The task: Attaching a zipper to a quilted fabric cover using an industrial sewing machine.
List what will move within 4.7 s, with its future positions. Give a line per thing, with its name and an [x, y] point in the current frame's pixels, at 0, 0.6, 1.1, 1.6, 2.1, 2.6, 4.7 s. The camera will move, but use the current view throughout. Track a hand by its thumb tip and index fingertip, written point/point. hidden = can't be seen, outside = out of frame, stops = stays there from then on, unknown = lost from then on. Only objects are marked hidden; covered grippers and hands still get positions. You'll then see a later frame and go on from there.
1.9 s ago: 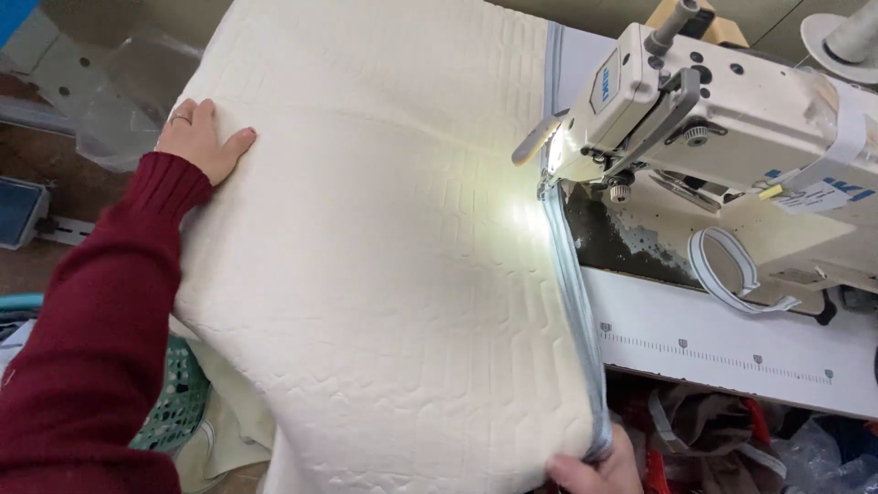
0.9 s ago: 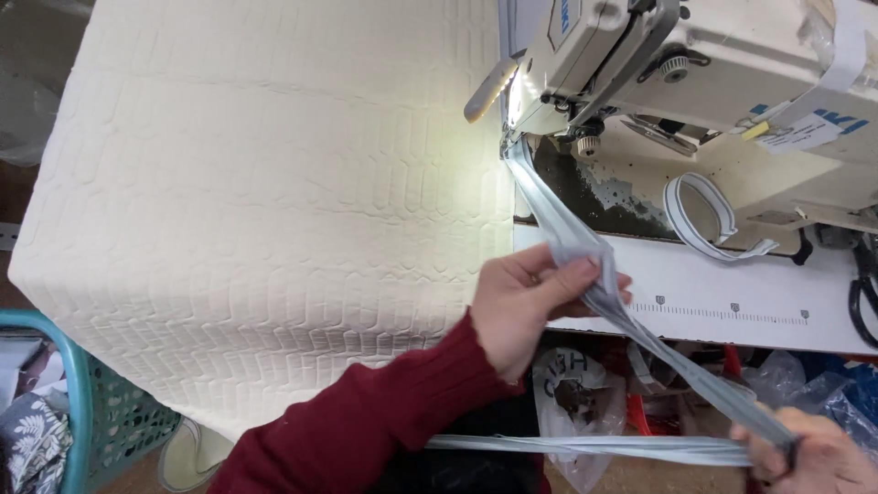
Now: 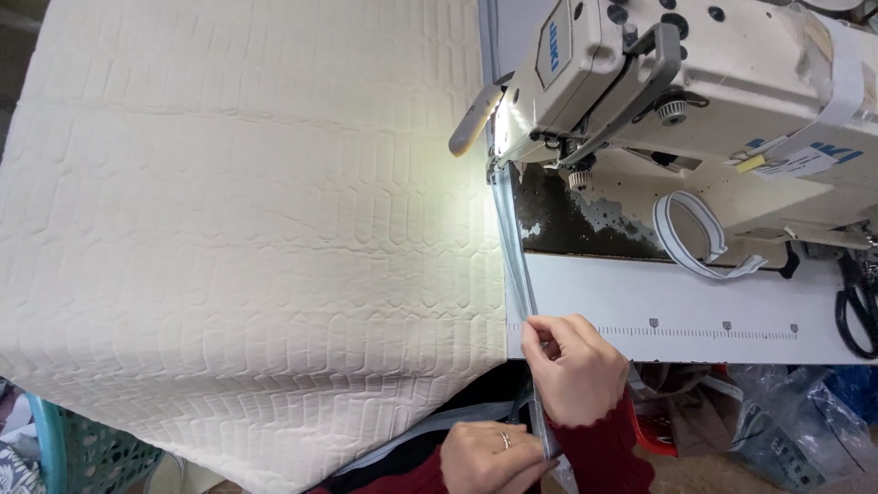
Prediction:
cream quilted fabric cover: [261, 213] [269, 214] [265, 207] [276, 166] [279, 137] [267, 125] [286, 218]
long light blue zipper tape: [519, 281] [503, 270] [504, 269] [502, 247] [501, 220] [515, 280] [514, 304]
left hand: [545, 444]/[528, 457] [483, 337]/[484, 326] [454, 218]/[450, 224] [493, 148]/[478, 126] [504, 92]/[477, 74] [504, 38]/[479, 23] [77, 177]/[8, 126]
right hand: [536, 323]/[530, 328] [505, 335]/[500, 327] [487, 341]/[495, 330] [485, 331]/[492, 324] [481, 267]/[491, 250] [485, 226]/[495, 190] [497, 491]/outside

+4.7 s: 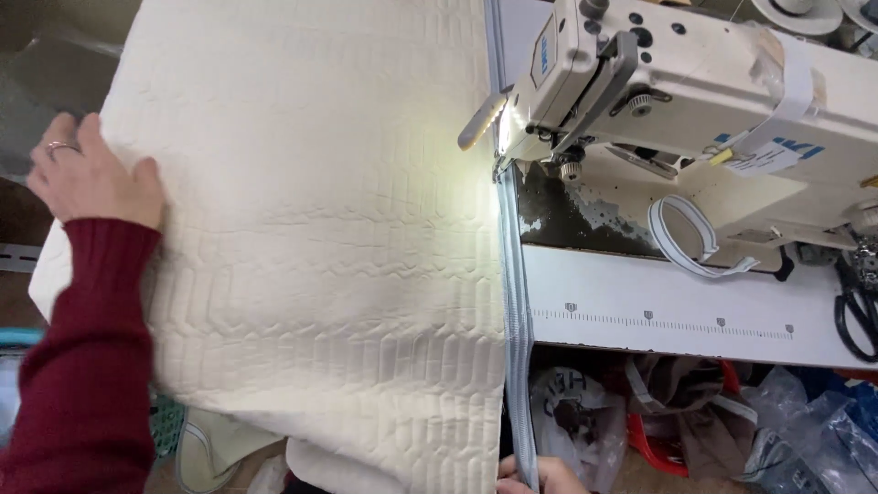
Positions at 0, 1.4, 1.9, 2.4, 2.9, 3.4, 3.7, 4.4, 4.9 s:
cream quilted fabric cover: [309, 220] [288, 229] stops
long light blue zipper tape: [516, 302] [512, 292] [505, 290] [503, 287] [500, 292] [500, 293] [500, 291] [499, 299] [509, 308]
left hand: [139, 168]/[91, 123] [516, 398]/[517, 362] [507, 400]/[509, 366] [504, 404]/[505, 370] [500, 403]/[501, 371] [500, 405]/[502, 373] [501, 405]/[503, 372] [505, 414]/[506, 381] [519, 441]/[520, 401]
right hand: [494, 480]/[494, 484] [496, 297]/[512, 298] [521, 244]/[531, 249] [497, 228]/[505, 235] [505, 208]/[511, 217] [497, 217]/[506, 226] [488, 234]/[503, 240] [504, 366]/[514, 369] [567, 400]/[569, 412]

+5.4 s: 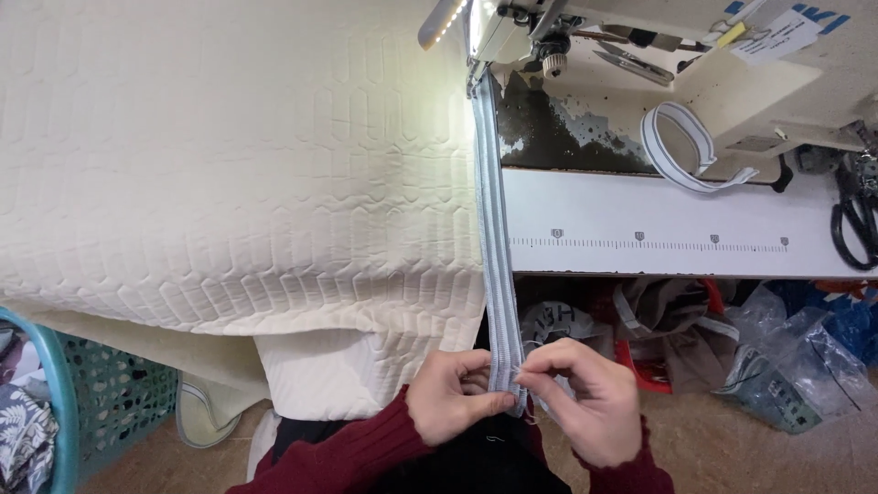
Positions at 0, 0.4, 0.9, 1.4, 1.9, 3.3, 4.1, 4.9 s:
long light blue zipper tape: [495, 247] [494, 252] [495, 250] [495, 259] [494, 259] [498, 247] [512, 263] [505, 187]
left hand: [518, 402]/[519, 381] [506, 403]/[495, 403] [512, 419]/[489, 423] [523, 444]/[515, 444] [528, 459]/[514, 458] [503, 378]/[500, 388] [538, 445]/[547, 443] [534, 381]/[526, 358]
right hand: [518, 374]/[524, 375] [506, 371]/[510, 381] [509, 385]/[512, 394] [504, 415]/[512, 420] [511, 432]/[516, 435] [695, 391]/[693, 389] [607, 324]/[608, 307] [537, 227]/[522, 223]

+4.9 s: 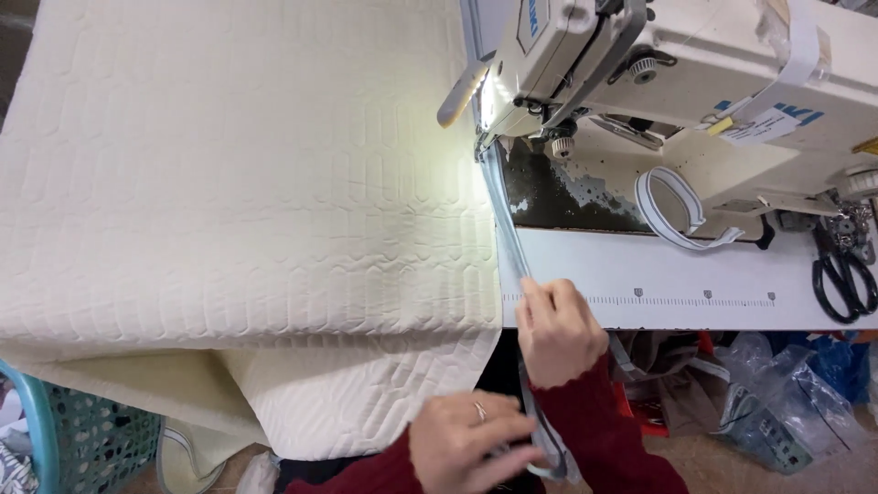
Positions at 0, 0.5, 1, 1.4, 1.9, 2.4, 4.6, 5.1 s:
cream quilted fabric cover: [254, 192] [256, 197] [259, 188] [278, 169] [280, 144] [277, 111] [252, 172] [272, 222]
long light blue zipper tape: [510, 254] [496, 241] [495, 230] [494, 236] [492, 227] [488, 197] [510, 243] [527, 256]
left hand: [545, 452]/[536, 426] [473, 323]/[482, 306] [477, 325]/[492, 278] [469, 174]/[452, 186] [475, 135]/[477, 103] [484, 85]/[468, 68] [361, 191]/[356, 147] [366, 249]/[339, 200]
right hand: [540, 288]/[526, 286] [495, 308]/[494, 299] [503, 306]/[500, 295] [491, 306]/[494, 299] [476, 311]/[487, 301] [477, 244]/[480, 227] [423, 375]/[440, 337] unknown

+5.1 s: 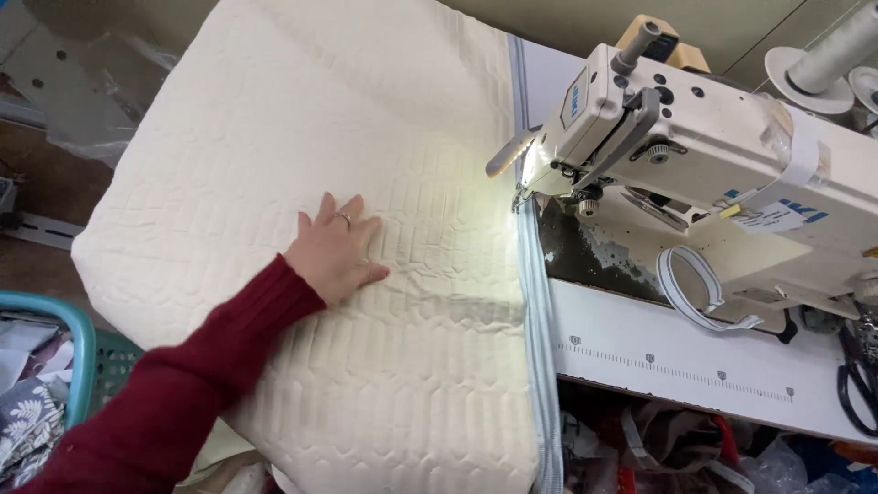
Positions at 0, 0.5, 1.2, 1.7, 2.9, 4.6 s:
cream quilted fabric cover: [322, 233] [330, 232] [323, 228] [328, 216] [339, 166] [436, 109]
long light blue zipper tape: [534, 302] [550, 317] [549, 275] [522, 265] [517, 242] hidden
left hand: [394, 272]/[380, 228] [561, 396]/[537, 405] [513, 309]/[502, 309] [493, 315]/[502, 301] [507, 168]/[513, 158] unknown

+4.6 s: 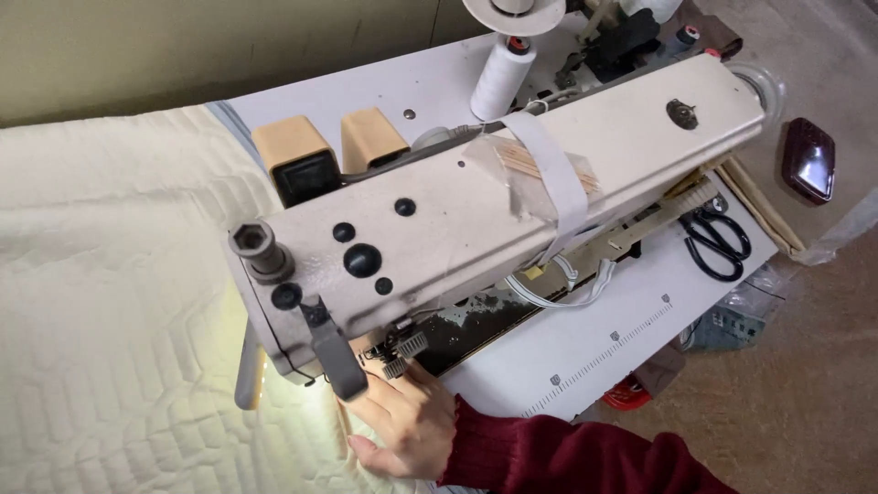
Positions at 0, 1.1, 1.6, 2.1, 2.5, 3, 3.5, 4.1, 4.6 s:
cream quilted fabric cover: [137, 316] hidden [143, 433] stops
right hand: [353, 436]/[348, 397] [672, 179]/[659, 166] [667, 175]/[660, 167] [666, 185]/[656, 175] [663, 185]/[650, 171] [672, 175]/[664, 173] [691, 199]/[690, 182] [672, 189]/[673, 172] [666, 189]/[663, 173]

